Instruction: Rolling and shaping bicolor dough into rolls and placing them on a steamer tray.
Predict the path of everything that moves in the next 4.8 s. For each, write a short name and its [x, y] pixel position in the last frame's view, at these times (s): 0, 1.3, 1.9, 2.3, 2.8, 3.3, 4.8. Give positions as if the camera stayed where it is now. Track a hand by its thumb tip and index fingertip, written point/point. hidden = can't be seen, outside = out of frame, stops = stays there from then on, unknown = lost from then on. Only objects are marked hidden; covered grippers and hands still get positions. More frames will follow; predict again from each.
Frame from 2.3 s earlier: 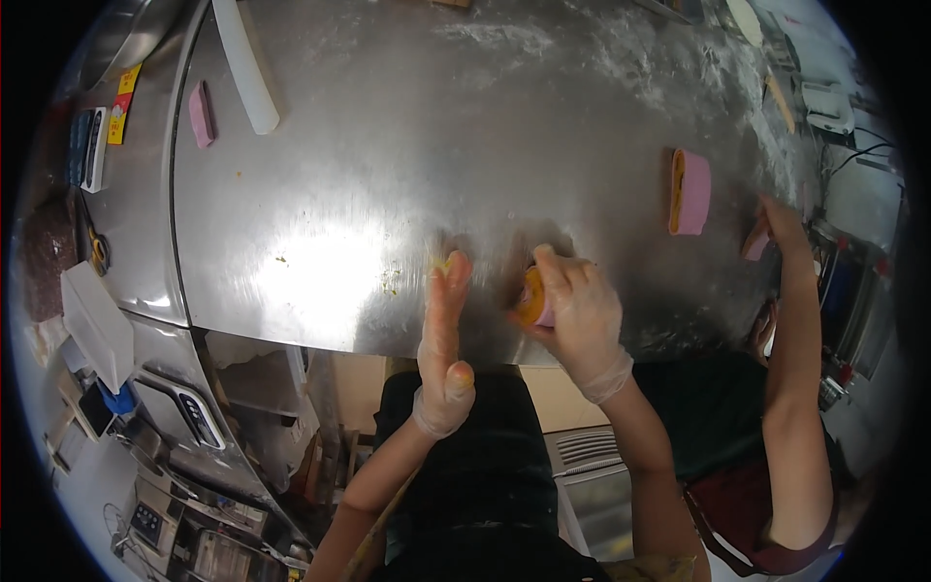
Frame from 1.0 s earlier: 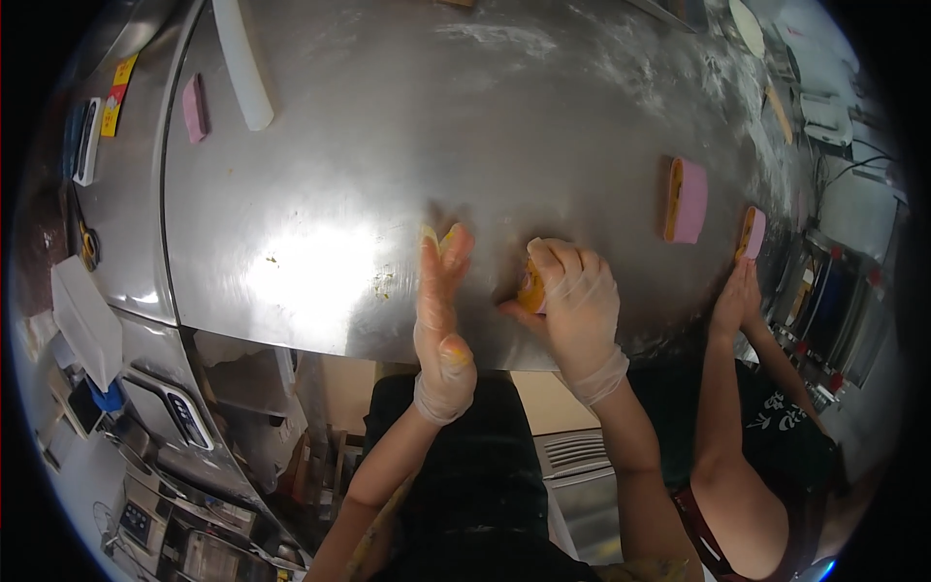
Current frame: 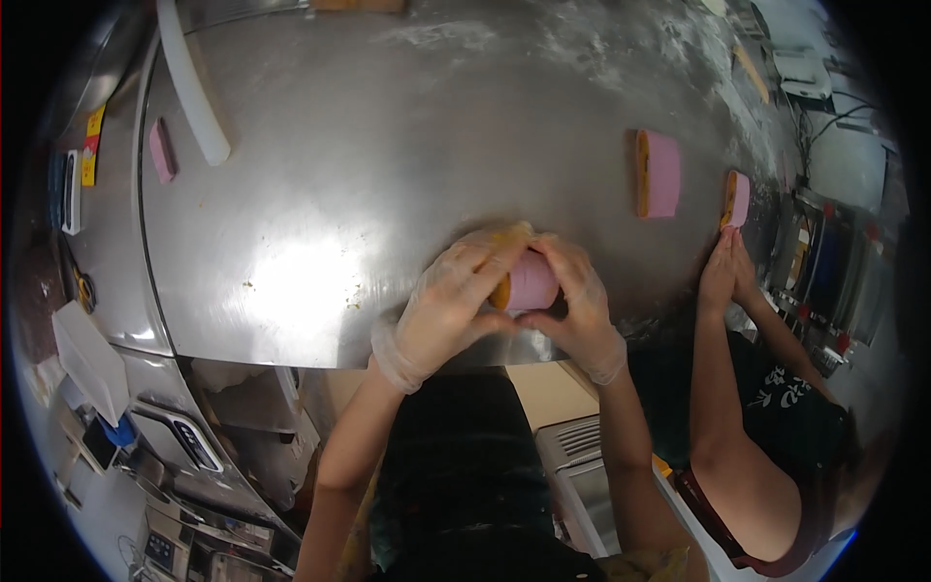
pink and orange dough roll: [525, 282] [516, 278] [569, 382] [640, 512] [681, 515] [732, 435] [734, 357]
left hand: [513, 338]/[520, 236] [463, 336]/[416, 218] [500, 403]/[552, 327] [575, 474]/[587, 454] [643, 490]/[639, 475] [695, 416]/[691, 406] [716, 338]/[718, 334]
right hand: [514, 322]/[539, 237] [510, 315]/[520, 234] [515, 402]/[576, 331] [560, 485]/[600, 460] [639, 492]/[642, 483] [689, 424]/[685, 417] [714, 363]/[701, 359]

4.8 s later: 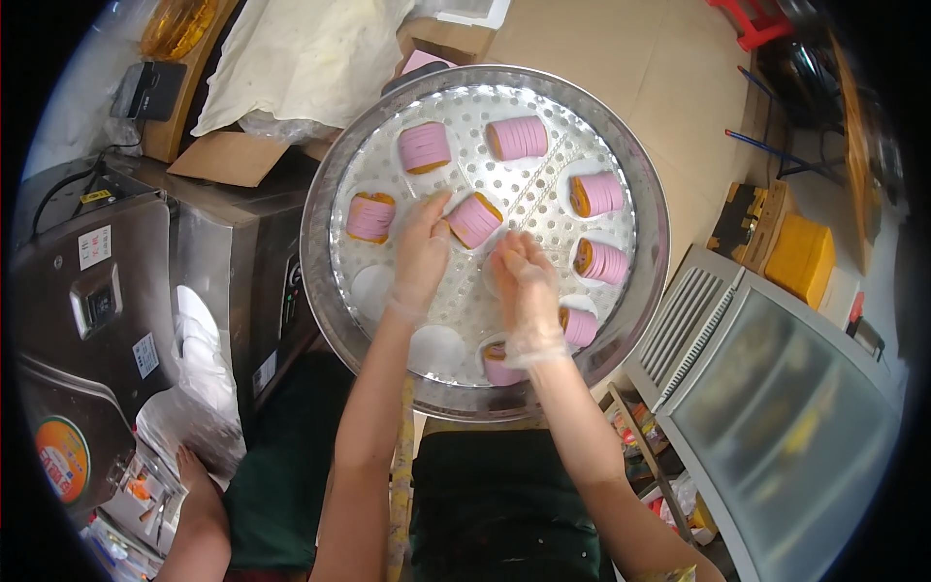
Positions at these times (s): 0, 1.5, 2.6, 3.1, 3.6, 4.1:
pink and orange dough roll: [474, 220] outside hidden hidden hidden hidden
pink and orange dough piece: [201, 487] [201, 487] [206, 469] [236, 509] [250, 494] [258, 493]
left hand: [441, 225]/[451, 196] [363, 569]/[358, 563] [279, 538]/[273, 531] [260, 529]/[249, 523] [276, 525]/[267, 515] [282, 527]/[274, 516]
right hand: [510, 250]/[520, 241] [375, 554]/[372, 544] [206, 467]/[200, 453] [237, 510]/[231, 501] [274, 522]/[260, 517] [275, 526]/[264, 519]

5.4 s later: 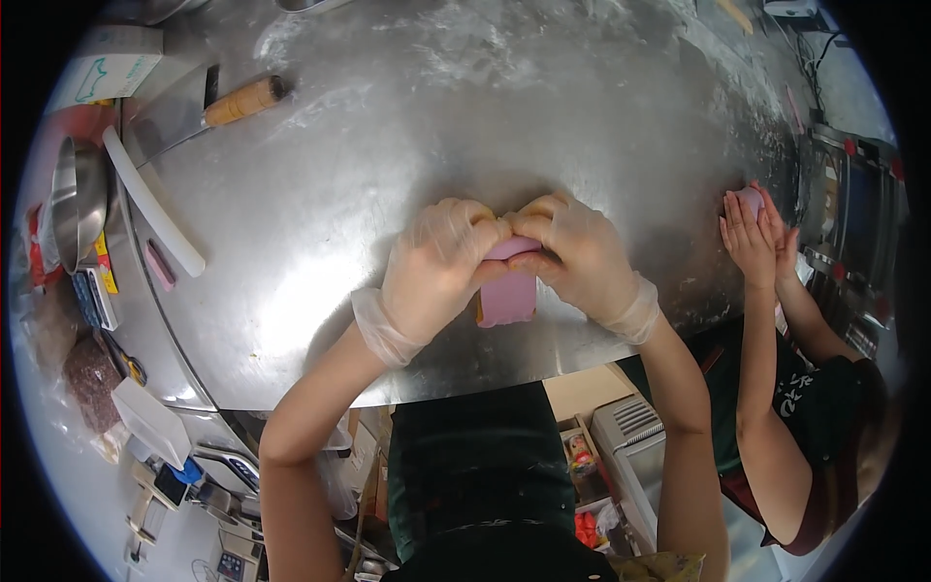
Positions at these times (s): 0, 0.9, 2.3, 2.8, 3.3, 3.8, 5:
pink and orange dough piece: [508, 281] [508, 282] [511, 289] [521, 285] [511, 280] [519, 304] [512, 345]
left hand: [497, 264]/[508, 227] [495, 284]/[519, 234] [495, 304]/[503, 246] [495, 303]/[501, 249] [498, 305]/[508, 246] [500, 328]/[515, 272] [515, 369]/[512, 310]
right hand: [519, 270]/[513, 232] [528, 270]/[525, 228] [548, 270]/[545, 253] [533, 307]/[542, 291] [505, 313]/[524, 293] [520, 323]/[514, 261] [526, 365]/[514, 315]

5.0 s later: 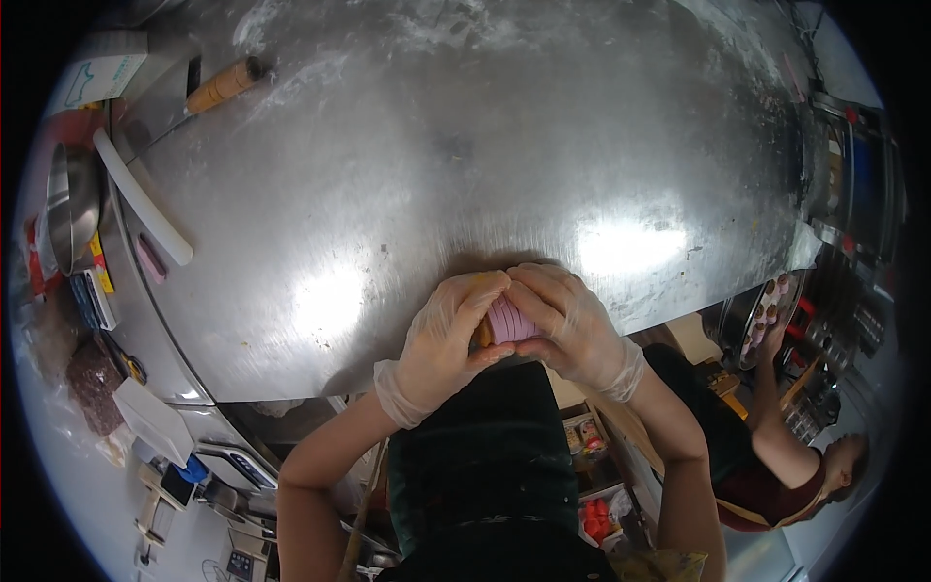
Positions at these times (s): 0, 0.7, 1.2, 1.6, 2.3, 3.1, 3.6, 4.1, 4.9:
pink and orange dough piece: [508, 319] [514, 286] [509, 289] [497, 294] [489, 287] [493, 278] [465, 262] [473, 273] [493, 276]
left hand: [514, 347]/[506, 282] [544, 373]/[467, 237] [432, 366]/[397, 245] [440, 389]/[397, 265] [451, 367]/[405, 272] [476, 370]/[421, 224] unknown
right hand: [527, 344]/[509, 287] [556, 333]/[538, 242] [509, 342]/[518, 240] [511, 321]/[481, 241] [498, 327]/[474, 239] [545, 326]/[572, 221] [434, 319]/[487, 188] [473, 325]/[515, 207] [519, 323]/[485, 244]

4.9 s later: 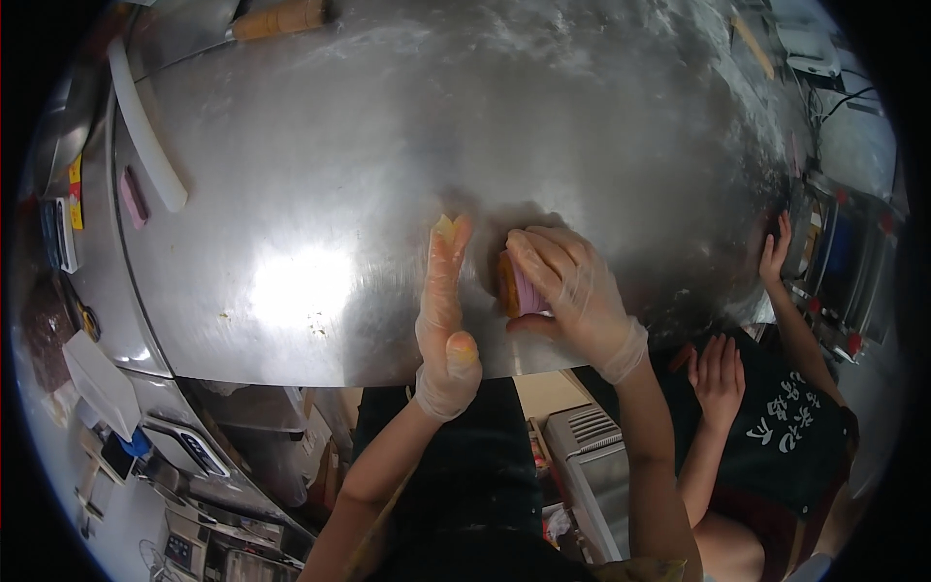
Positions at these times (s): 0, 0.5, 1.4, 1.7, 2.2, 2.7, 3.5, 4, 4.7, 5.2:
pink and orange dough piece: [522, 284] [545, 319] [631, 527] [651, 505] [705, 436] [714, 389] [697, 353] stops
left hand: [449, 353]/[422, 234] [442, 326]/[518, 251] [637, 491]/[638, 494] [659, 474]/[652, 484] [707, 413]/[700, 421] [703, 381]/[705, 374] [678, 420]/[663, 403] stops
right hand: [524, 333]/[520, 252] [495, 357]/[567, 259] [604, 522]/[645, 521] [642, 500]/[657, 495] [699, 436]/[703, 427] [705, 394]/[712, 375] [685, 356]/[697, 340] [689, 354]/[699, 339] stops

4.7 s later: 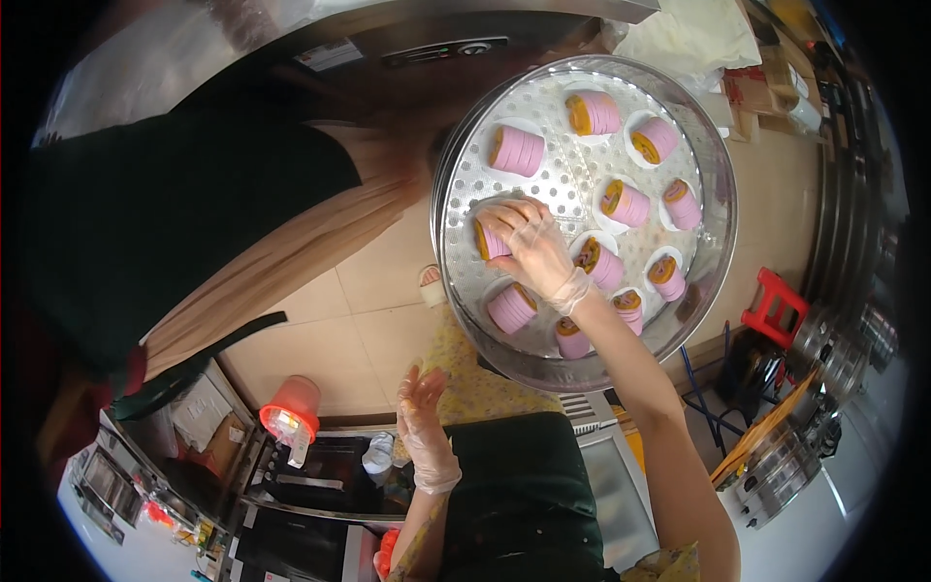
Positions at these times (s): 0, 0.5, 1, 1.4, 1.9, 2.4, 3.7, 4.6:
left hand: [404, 403]/[414, 367] [401, 398]/[413, 364] [372, 390]/[391, 364] [381, 400]/[398, 370] [456, 411]/[445, 378] [502, 412]/[486, 383] [518, 401]/[497, 378] [514, 402]/[493, 376]
right hand: [498, 269]/[481, 218] [518, 263]/[503, 206] [662, 299]/[601, 259] [672, 364]/[650, 329] [640, 331]/[671, 314] [665, 223]/[698, 195] [649, 234]/[664, 186] [668, 283]/[693, 254]

